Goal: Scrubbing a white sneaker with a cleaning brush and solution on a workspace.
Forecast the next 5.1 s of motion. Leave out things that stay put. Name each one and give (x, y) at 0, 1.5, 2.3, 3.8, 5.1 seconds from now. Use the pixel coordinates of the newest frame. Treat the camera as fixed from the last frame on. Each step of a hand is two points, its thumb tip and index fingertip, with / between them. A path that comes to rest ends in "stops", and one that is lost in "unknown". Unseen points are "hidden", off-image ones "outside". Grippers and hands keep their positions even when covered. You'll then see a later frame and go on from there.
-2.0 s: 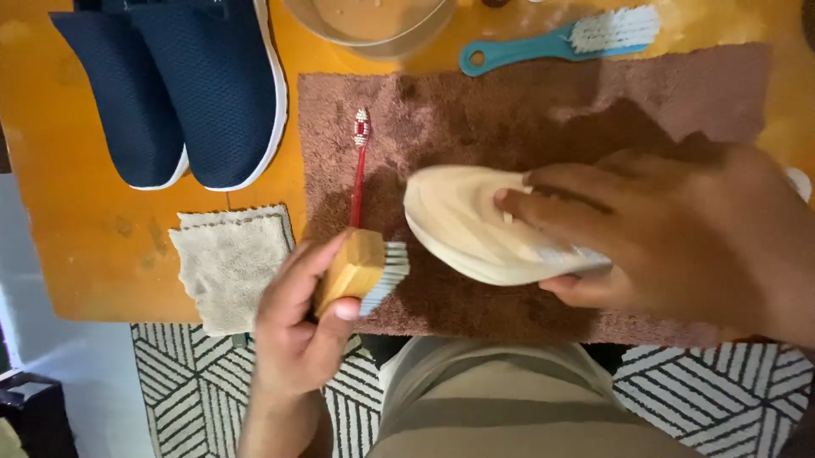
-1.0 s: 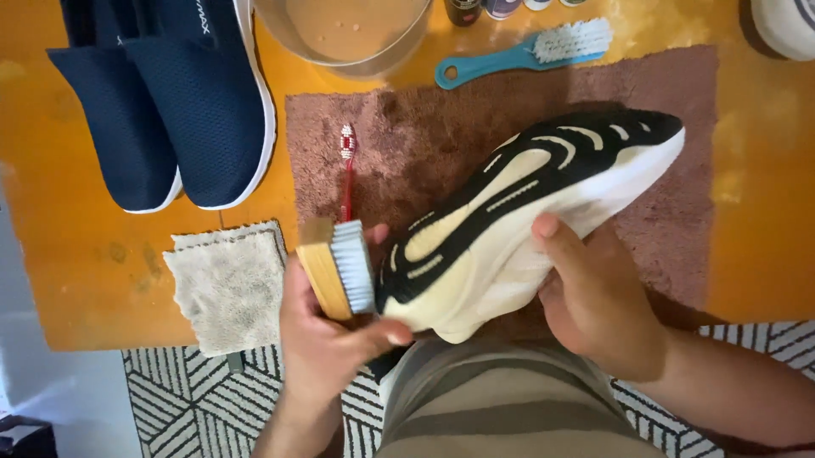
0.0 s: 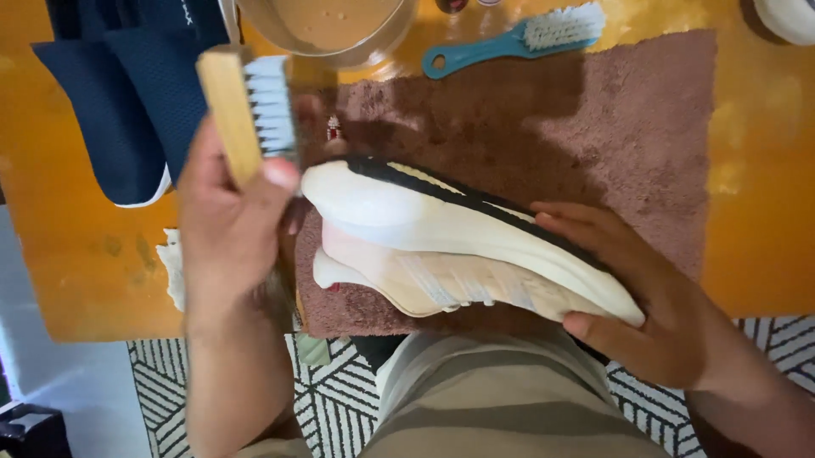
white and beige sneaker: (461, 248) (441, 218) stops
wooden cleaning brush: (247, 117) (465, 300) (493, 313) (344, 231) (442, 292)
left hand: (287, 161)/(280, 104) (461, 322)/(439, 271) (486, 339)/(469, 282) (357, 250)/(313, 214) (445, 327)/(421, 267)
right hand: (566, 311)/(538, 217) (494, 321)/(503, 247) (572, 308)/(509, 241) (550, 296)/(505, 243) (553, 287)/(511, 241)

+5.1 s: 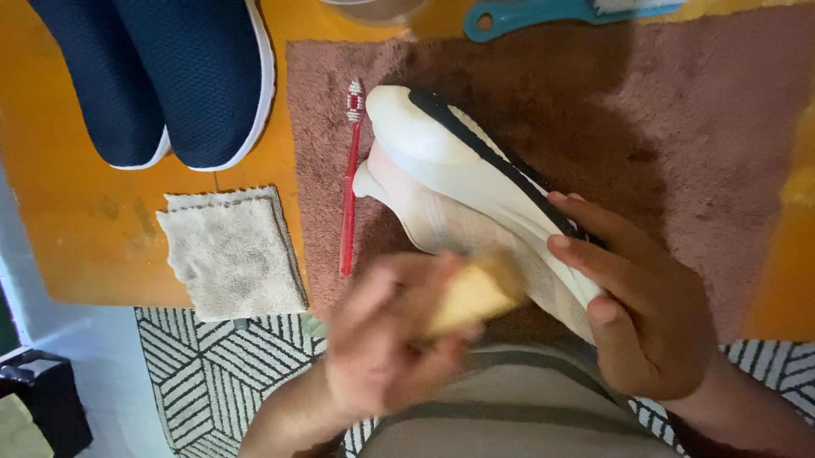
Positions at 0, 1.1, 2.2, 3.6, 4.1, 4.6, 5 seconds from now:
white and beige sneaker: (478, 207) (501, 189) (477, 202) stops
wooden cleaning brush: (471, 294) (512, 282) (514, 295) (341, 213) (339, 197) (328, 181) (335, 190)
left hand: (470, 332)/(449, 265) (490, 305)/(463, 253) (503, 324)/(479, 258) (359, 239)/(303, 195) (349, 222)/(307, 176) (336, 202)/(295, 154) (346, 213)/(307, 164)
right hand: (606, 303)/(556, 242) (646, 260)/(597, 208) (603, 299)/(569, 211) (602, 302)/(571, 215) (600, 300)/(569, 213) stops

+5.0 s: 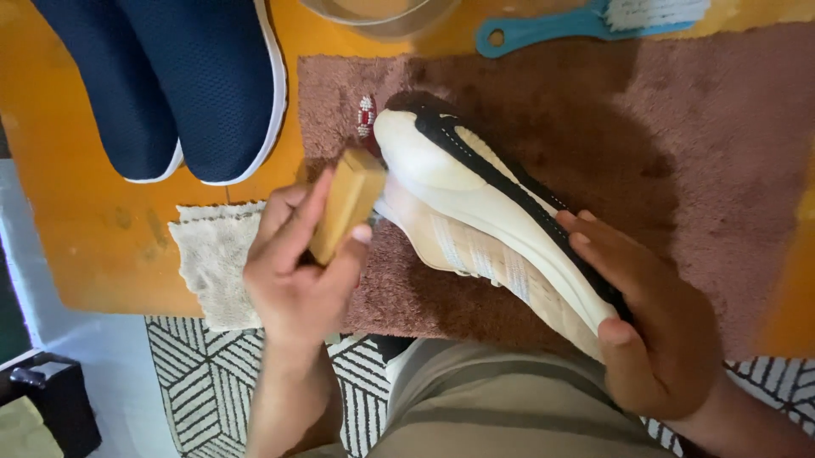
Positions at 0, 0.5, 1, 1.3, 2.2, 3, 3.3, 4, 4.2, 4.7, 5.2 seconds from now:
white and beige sneaker: (493, 225) (494, 225) (493, 223) (493, 223) (491, 222) (489, 214) (495, 223) (513, 213) (514, 213) (504, 221) (491, 226)
wooden cleaning brush: (349, 205) (346, 219) (342, 216) (347, 222) (376, 243) (503, 300) (455, 278) (446, 267) (555, 328) (407, 279) (397, 277)
left hand: (359, 227)/(322, 180) (347, 243)/(314, 197) (344, 242)/(309, 198) (355, 251)/(318, 208) (390, 262)/(341, 222) (493, 320)/(470, 268) (457, 305)/(425, 258) (443, 291)/(406, 262) (527, 353)/(526, 313) (413, 287)/(368, 262) (408, 292)/(364, 249)
right hand: (615, 321)/(580, 233) (617, 322)/(583, 235) (615, 322)/(580, 233) (614, 325)/(582, 234) (614, 322)/(579, 233) (615, 322)/(582, 232) (630, 311)/(591, 227) (664, 284)/(620, 212) (661, 286)/(617, 212) (648, 302)/(603, 228) (613, 326)/(576, 250)

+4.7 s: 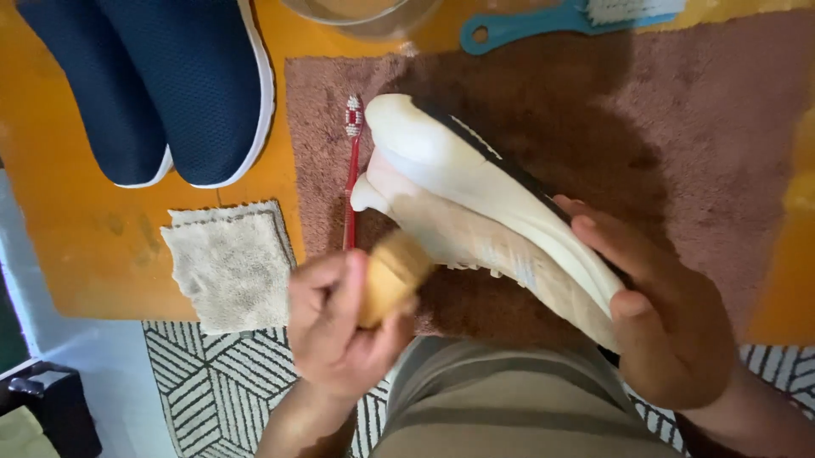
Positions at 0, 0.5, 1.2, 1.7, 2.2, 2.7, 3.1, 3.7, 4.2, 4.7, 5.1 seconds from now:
white and beige sneaker: (486, 216) (474, 221) (475, 222) (474, 221) (473, 221) (473, 221) (472, 217) (473, 219) (473, 218) (468, 221) (465, 220)
wooden cleaning brush: (392, 277) (382, 276) (326, 211) (331, 230) (327, 229) (318, 212) (316, 213) (326, 184) (319, 191) (364, 240) (475, 289)
left hand: (400, 285)/(352, 261) (396, 290)/(348, 248) (338, 230)/(292, 186) (337, 254)/(300, 205) (330, 252)/(297, 202) (323, 225)/(286, 182) (316, 224)/(285, 182) (329, 201)/(304, 150) (325, 212)/(280, 159) (371, 267)/(326, 221) (470, 312)/(445, 258)
right hand: (627, 291)/(583, 220) (594, 317)/(557, 243) (591, 311)/(556, 241) (591, 315)/(557, 240) (594, 315)/(556, 239) (591, 311)/(557, 239) (591, 309)/(556, 239) (590, 313)/(555, 239) (592, 311)/(554, 239) (586, 317)/(550, 245) (587, 320)/(552, 245)

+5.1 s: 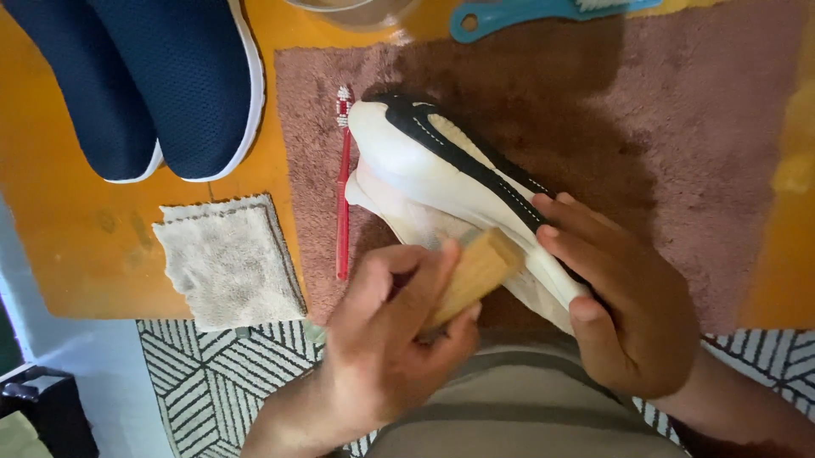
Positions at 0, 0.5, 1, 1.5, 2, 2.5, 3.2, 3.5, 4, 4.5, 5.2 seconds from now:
white and beige sneaker: (461, 207) (464, 208) (466, 206) (482, 205) (508, 214) (489, 234) (481, 239) (485, 229) (485, 204) stops
wooden cleaning brush: (472, 276) (493, 305) (420, 267) (390, 254) (409, 254) (455, 245) (409, 279) (477, 300) (458, 275) (459, 226) (526, 278)
left hand: (468, 300)/(442, 245) (481, 339)/(459, 273) (423, 282)/(373, 250) (404, 268)/(350, 233) (409, 291)/(380, 219) (453, 283)/(444, 203) (438, 308)/(400, 234) (471, 308)/(500, 261) (454, 282)/(474, 235) (447, 239)/(431, 192) (509, 279)/(524, 246)
right hand: (584, 303)/(548, 231) (584, 300)/(547, 231) (588, 298)/(548, 227) (624, 279)/(585, 203) (671, 236)/(627, 190) (587, 283)/(561, 236) (484, 193)/(459, 194) (472, 203)/(491, 210) (500, 179)/(487, 173) (494, 174)/(479, 174) (490, 166)/(480, 169)

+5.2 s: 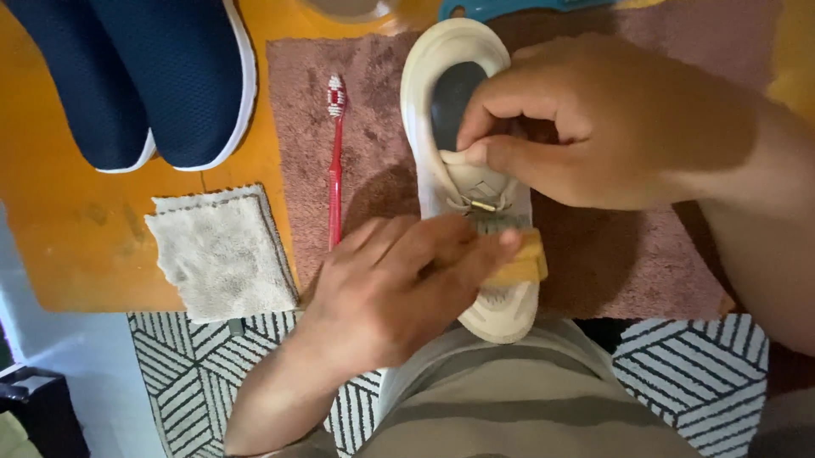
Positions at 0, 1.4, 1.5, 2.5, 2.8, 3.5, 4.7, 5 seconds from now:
wooden cleaning brush: (512, 257) (476, 321) (494, 303) (514, 347) (521, 318) (499, 352) (484, 340) (477, 250)
left hand: (496, 260)/(510, 225) (457, 335)/(477, 276) (473, 321)/(494, 270) (490, 368)/(520, 314) (489, 339)/(524, 279) (481, 369)/(512, 317) (466, 361)/(494, 308) (452, 263)/(463, 217)
right hand: (477, 150)/(468, 154) (461, 214)/(468, 159) (451, 206)/(475, 158) (456, 183)/(482, 148) (461, 179)/(484, 149) (456, 177)/(490, 157) (462, 162)/(482, 157) (462, 156)/(477, 155)

